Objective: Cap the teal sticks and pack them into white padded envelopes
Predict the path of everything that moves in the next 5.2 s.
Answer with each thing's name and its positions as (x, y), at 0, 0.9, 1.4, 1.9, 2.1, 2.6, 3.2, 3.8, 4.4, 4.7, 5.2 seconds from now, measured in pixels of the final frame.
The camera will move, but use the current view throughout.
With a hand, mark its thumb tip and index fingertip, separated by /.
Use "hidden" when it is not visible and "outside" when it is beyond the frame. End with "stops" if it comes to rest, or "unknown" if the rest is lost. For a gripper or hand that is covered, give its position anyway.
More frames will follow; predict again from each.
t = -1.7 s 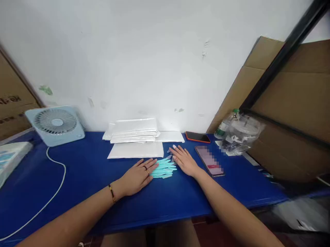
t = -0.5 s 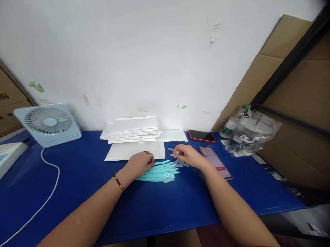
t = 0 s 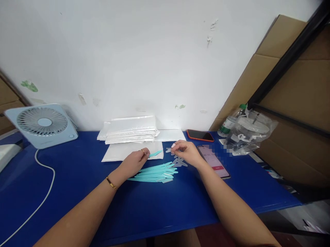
small clear plastic caps: (178, 161) (178, 161) (178, 161) (178, 161) (178, 161) (178, 161) (178, 161) (178, 161) (178, 161) (178, 161) (175, 154)
left hand: (149, 154)/(148, 159) (153, 156)/(153, 160) (154, 167)/(152, 168) (151, 161)/(151, 164) (151, 160)/(151, 163) (152, 159)/(153, 161) (149, 164)/(149, 167) (149, 161)/(150, 163) (150, 162)/(151, 160) (148, 162)/(150, 163) (152, 165)/(151, 167)
right hand: (173, 152)/(172, 152) (166, 157)/(164, 157) (177, 163)/(175, 162) (176, 159)/(175, 159) (175, 159)/(174, 159) (171, 159)/(169, 157) (179, 158)/(178, 157) (176, 154)/(177, 152) (179, 154)/(180, 154) (189, 169)/(190, 166) (182, 163)/(181, 161)

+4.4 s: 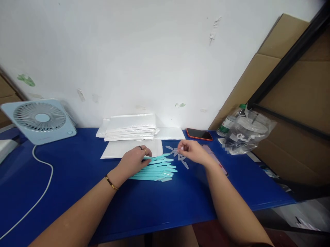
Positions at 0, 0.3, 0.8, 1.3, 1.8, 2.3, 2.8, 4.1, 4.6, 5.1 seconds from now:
left hand: (149, 159)/(150, 157) (147, 160)/(149, 161) (151, 163)/(150, 165) (150, 162)/(149, 163) (149, 160)/(149, 162) (150, 160)/(150, 161) (153, 168)/(153, 170) (147, 155)/(148, 157) (155, 166)/(155, 165) (150, 158)/(149, 160)
right hand: (178, 152)/(179, 152) (188, 167)/(188, 164) (181, 161)/(180, 159) (182, 160)/(181, 159) (179, 163)/(177, 163) (172, 161)/(170, 161) (171, 149)/(170, 150) (170, 153)/(167, 153) (175, 154)/(173, 154) (175, 153)/(172, 152)

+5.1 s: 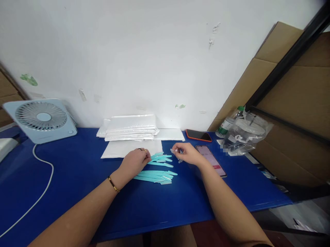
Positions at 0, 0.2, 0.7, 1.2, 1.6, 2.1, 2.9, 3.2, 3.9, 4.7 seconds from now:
left hand: (150, 158)/(149, 160) (148, 156)/(147, 158) (150, 159)/(150, 158) (153, 169)/(151, 173) (150, 161)/(150, 164) (152, 160)/(152, 162) (151, 159)/(150, 162) (150, 156)/(149, 159) (150, 156)/(148, 158) (153, 172)/(152, 175)
right hand: (174, 153)/(172, 153) (176, 154)/(174, 154) (173, 157)/(170, 156) (182, 162)/(180, 161) (176, 165)/(175, 163) (171, 160)/(170, 160) (177, 146)/(177, 146) (178, 150)/(178, 149) (175, 154)/(175, 154) (176, 154)/(174, 154)

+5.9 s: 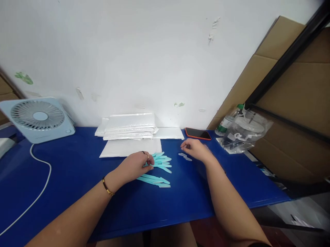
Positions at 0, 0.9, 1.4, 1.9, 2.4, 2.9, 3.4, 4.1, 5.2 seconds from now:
small clear plastic caps: (185, 156) hidden hidden (188, 157) (172, 159) hidden hidden hidden hidden
left hand: (152, 167)/(153, 166) (150, 161)/(148, 163) (150, 161)/(148, 162) (151, 182)/(152, 173) (152, 166)/(149, 169) (156, 167)/(153, 170) (149, 177)/(148, 166) (156, 169)/(157, 165) (167, 179)/(162, 178)
right hand: (183, 148)/(182, 149) (174, 156)/(172, 155) (173, 157)/(171, 156) (186, 156)/(185, 154) (176, 162)/(175, 161) (165, 168)/(165, 168) (164, 175)/(159, 165) (167, 168)/(162, 162) (150, 166)/(154, 165)

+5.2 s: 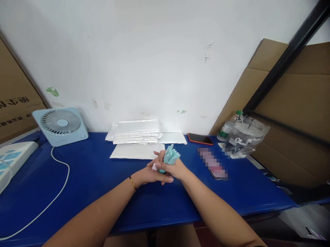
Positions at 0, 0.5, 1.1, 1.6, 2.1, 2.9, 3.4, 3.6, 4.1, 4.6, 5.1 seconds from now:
bunch of teal sticks: (168, 159) (188, 149) (194, 154) (190, 153) (187, 151) (177, 161) (180, 161) (180, 161) (179, 160) (176, 158) (177, 165)
white padded envelope: (137, 152) (138, 151) (147, 159) (148, 175) (152, 169) (141, 173) (140, 173) (142, 173) (141, 172) stops
left hand: (171, 179)/(167, 178) (153, 166)/(159, 151) (153, 150)/(152, 148) (161, 183)/(162, 155) (160, 173)/(164, 151) (161, 164)/(162, 161) (164, 167)/(163, 163) (167, 168)/(166, 163) (162, 169)/(165, 163) (164, 168)/(165, 162) (165, 169)/(164, 165)
right hand: (156, 165)/(160, 165) (178, 145)/(180, 148) (193, 141)/(193, 147) (190, 141)/(190, 148) (187, 142)/(185, 149) (169, 160)/(171, 151) (185, 150)/(179, 148) (182, 151)/(174, 149) (169, 162)/(167, 155) (170, 159)/(165, 153) (193, 151)/(184, 148)

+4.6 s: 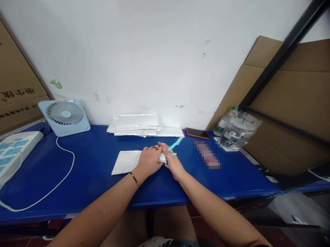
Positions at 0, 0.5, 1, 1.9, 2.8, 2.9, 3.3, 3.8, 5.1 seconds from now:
white padded envelope: (139, 161) (139, 160) (142, 160) (149, 165) (145, 172) (145, 172) (155, 161) (187, 126) (128, 117)
left hand: (162, 157)/(163, 152) (163, 158)/(162, 155) (163, 170)/(168, 156) (140, 185)/(147, 185) (144, 204)/(147, 194) (143, 204)/(147, 195) (159, 180)/(163, 170) (123, 129)/(113, 125) (117, 126)/(105, 123)
right hand: (167, 147)/(163, 143) (188, 141)/(180, 139) (169, 153)/(164, 148) (175, 181)/(170, 179) (161, 187)/(157, 188) (161, 189)/(156, 189) (177, 172)/(171, 166) (201, 123)/(201, 122) (144, 118)/(145, 115)

